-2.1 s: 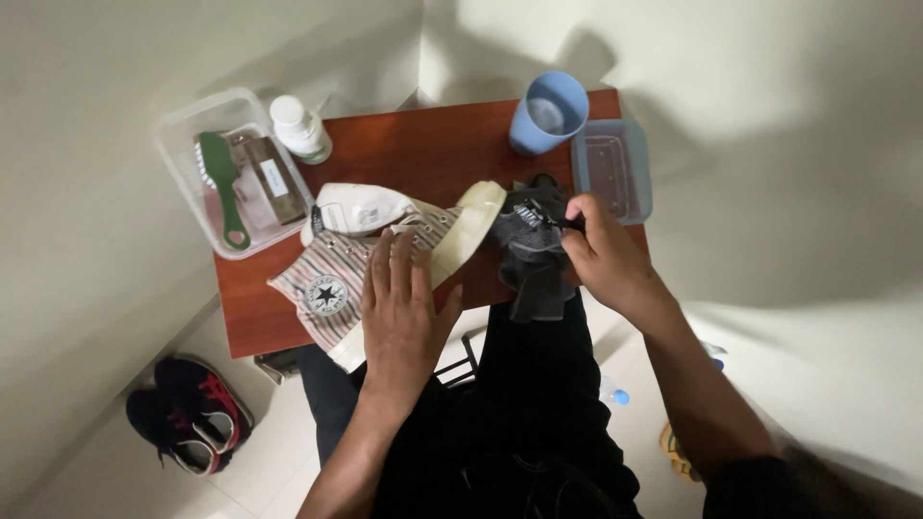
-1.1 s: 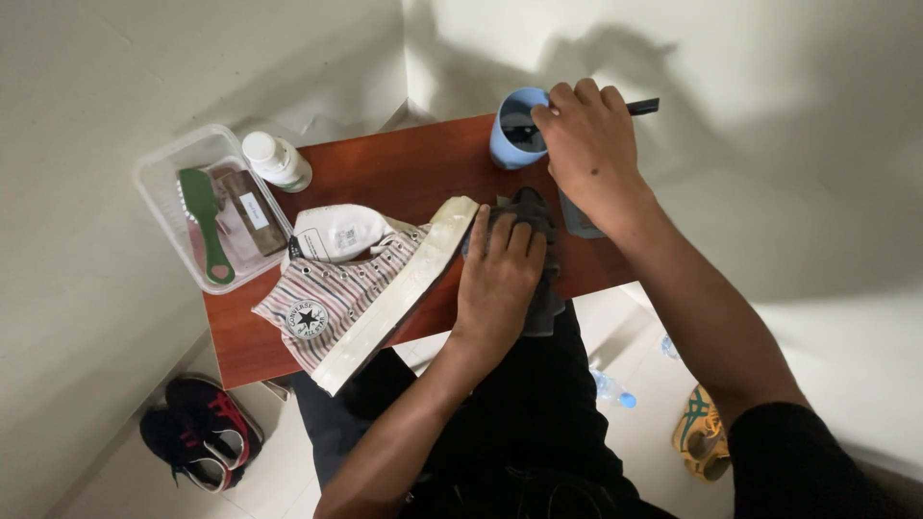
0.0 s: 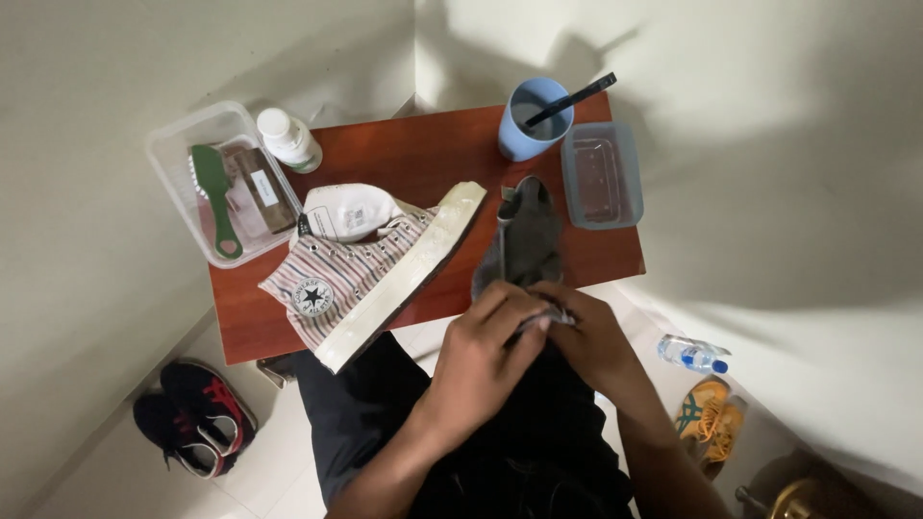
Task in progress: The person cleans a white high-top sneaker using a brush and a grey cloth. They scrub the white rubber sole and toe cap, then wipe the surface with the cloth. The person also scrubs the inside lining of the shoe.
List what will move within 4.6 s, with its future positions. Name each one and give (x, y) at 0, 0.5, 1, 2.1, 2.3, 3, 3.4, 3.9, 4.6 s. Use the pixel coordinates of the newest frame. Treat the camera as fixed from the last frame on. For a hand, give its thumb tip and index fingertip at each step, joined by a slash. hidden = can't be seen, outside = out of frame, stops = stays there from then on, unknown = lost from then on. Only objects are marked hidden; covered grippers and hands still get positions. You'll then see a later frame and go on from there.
striped white high-top sneaker: (372, 270) (372, 270) (377, 275) (378, 278) (377, 277) (369, 275) (363, 284) (358, 281) (356, 284)
grey cloth: (522, 257) (517, 239) (517, 226) (508, 245) (504, 243) (502, 257) (486, 247) (507, 248) (495, 242)
left hand: (546, 318)/(550, 311) (421, 318)/(367, 284) (398, 329)/(379, 305) (394, 329)/(378, 300) (395, 331)/(377, 301) (391, 330)/(369, 300) (392, 327)/(368, 303) (387, 326)/(358, 303) (508, 293)/(496, 249)
right hand: (533, 317)/(528, 287) (556, 251)/(560, 201) (542, 218)/(539, 187) (507, 266)/(487, 254) (507, 284)/(482, 272) (478, 273)/(528, 259) (432, 236)/(462, 220) (536, 214)/(535, 210) (522, 274)/(559, 236)

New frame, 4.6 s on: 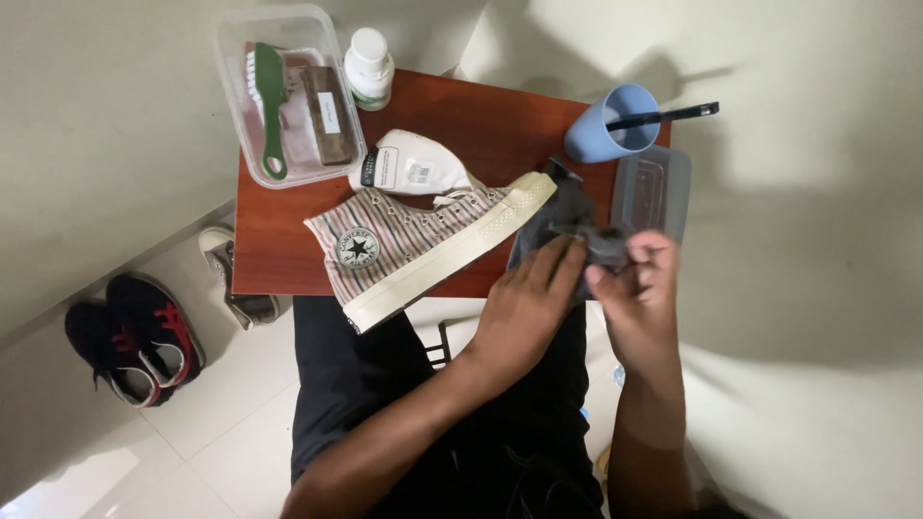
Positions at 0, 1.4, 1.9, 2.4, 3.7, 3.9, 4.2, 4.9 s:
striped white high-top sneaker: (418, 239) (421, 236) (419, 234) (426, 232) (439, 231) (439, 231) (439, 231) (428, 230)
black toothbrush: (662, 117) (662, 117) (662, 117) (662, 117) (682, 121) (676, 127) (668, 137) (676, 170)
grey cloth: (568, 234) (551, 218) (540, 235) (536, 265) (611, 231) stops
left hand: (571, 287)/(582, 240) (456, 287)/(442, 252) (455, 285)/(440, 249) (457, 284)/(440, 248) (624, 150)/(642, 137) (610, 159)/(635, 141) (611, 156)/(625, 146) (530, 216)/(517, 178)
right hand: (589, 272)/(636, 244) (547, 186)/(534, 169) (508, 232)/(502, 206) (548, 288)/(534, 264) (676, 126)/(675, 110) (686, 134)/(674, 137) (654, 134)/(665, 135) (689, 197)/(681, 196)

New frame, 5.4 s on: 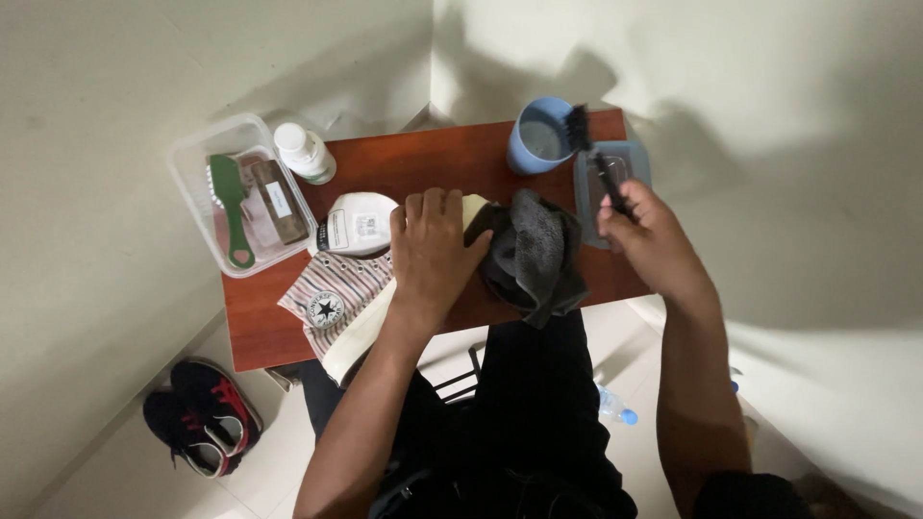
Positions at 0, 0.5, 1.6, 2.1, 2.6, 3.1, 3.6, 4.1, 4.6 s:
striped white high-top sneaker: (382, 284) (383, 286) (383, 286) (383, 286) (386, 288) (392, 298) (391, 309) (399, 313) (402, 313)
black toothbrush: (603, 173) (648, 212) (637, 219) (618, 248) (554, 238) (546, 235) (525, 267) (560, 232) (527, 274)
left hand: (485, 242)/(457, 201) (595, 236)/(603, 235) (593, 245)/(596, 256) (598, 281)/(561, 240) (483, 277)/(416, 247) (456, 315)/(435, 284) (433, 303)/(433, 285) (434, 317)/(438, 284) (442, 339)/(447, 290)
right hand: (599, 212)/(598, 210) (665, 239)/(662, 224) (656, 252)/(648, 221) (626, 258)/(612, 250) (579, 236)/(546, 248) (525, 216)/(561, 249) (487, 256)/(529, 284) (523, 219)/(553, 250) (489, 265)/(522, 287)

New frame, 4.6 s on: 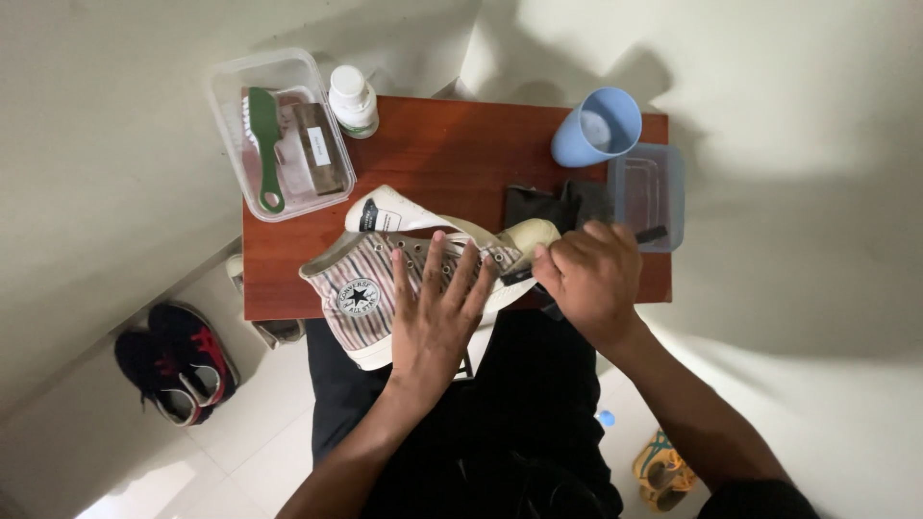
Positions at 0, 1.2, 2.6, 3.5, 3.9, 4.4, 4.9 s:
black toothbrush: (580, 257) (600, 247) (624, 218) (607, 238) (618, 219) (596, 240) (598, 238)
left hand: (471, 312)/(490, 262) (478, 308)/(484, 249) (483, 308)/(484, 256) (485, 302)/(479, 249) stops
right hand: (537, 243)/(564, 270) (581, 224)/(590, 262) (574, 199)/(591, 233) (566, 224)/(577, 254) (593, 191)/(601, 227) (559, 224)/(572, 260) (563, 221)/(571, 248)

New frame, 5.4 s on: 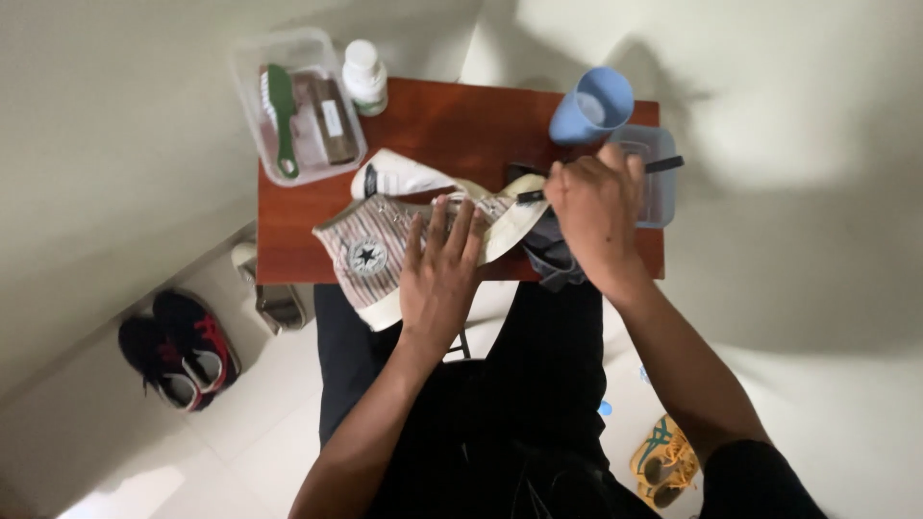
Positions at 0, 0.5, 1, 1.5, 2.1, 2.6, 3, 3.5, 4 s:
black toothbrush: (598, 180) (564, 225) (604, 200) (580, 215) (590, 188) (589, 185) (598, 180) (613, 181) (593, 196)
right hand: (550, 165)/(571, 193) (526, 213)/(542, 241) (583, 177)/(587, 216) (544, 203)/(558, 230) (544, 172)/(556, 202) (534, 177)/(545, 204) (557, 165)/(572, 198) (574, 158)/(592, 197) (567, 181)/(572, 217)

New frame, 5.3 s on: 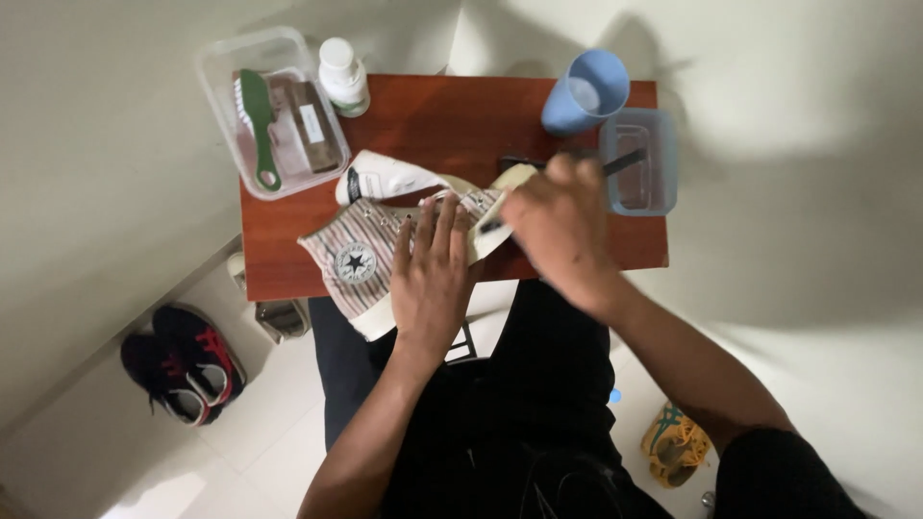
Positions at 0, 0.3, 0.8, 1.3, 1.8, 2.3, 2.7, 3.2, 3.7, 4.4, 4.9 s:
striped white high-top sneaker: (414, 241) (414, 242) (418, 248) (421, 252) (423, 253) (418, 247) (415, 243) (417, 245) (439, 268) (439, 263) (426, 253)
black toothbrush: (562, 192) (585, 169) (564, 191) (583, 177) (601, 181) (572, 206) (565, 208) (602, 164) (596, 187) (609, 170) (603, 184)
left hand: (480, 263)/(459, 210) (482, 266)/(452, 211) (482, 275)/(461, 220) (479, 265)/(463, 227) (479, 266)/(463, 224) (479, 258)/(459, 216) (484, 259)/(454, 213) (481, 246)/(458, 216) (482, 263)/(487, 252) (483, 261)/(481, 249) (475, 284)/(475, 245)
right hand: (499, 196)/(517, 215) (530, 160)/(548, 190) (511, 190)/(536, 214) (516, 187)/(543, 209) (561, 160)/(575, 208) (533, 195)/(558, 226) (525, 198)/(543, 227) (559, 147)/(573, 179) (543, 186)/(576, 217) (570, 168)/(595, 192) (573, 173)/(592, 220)

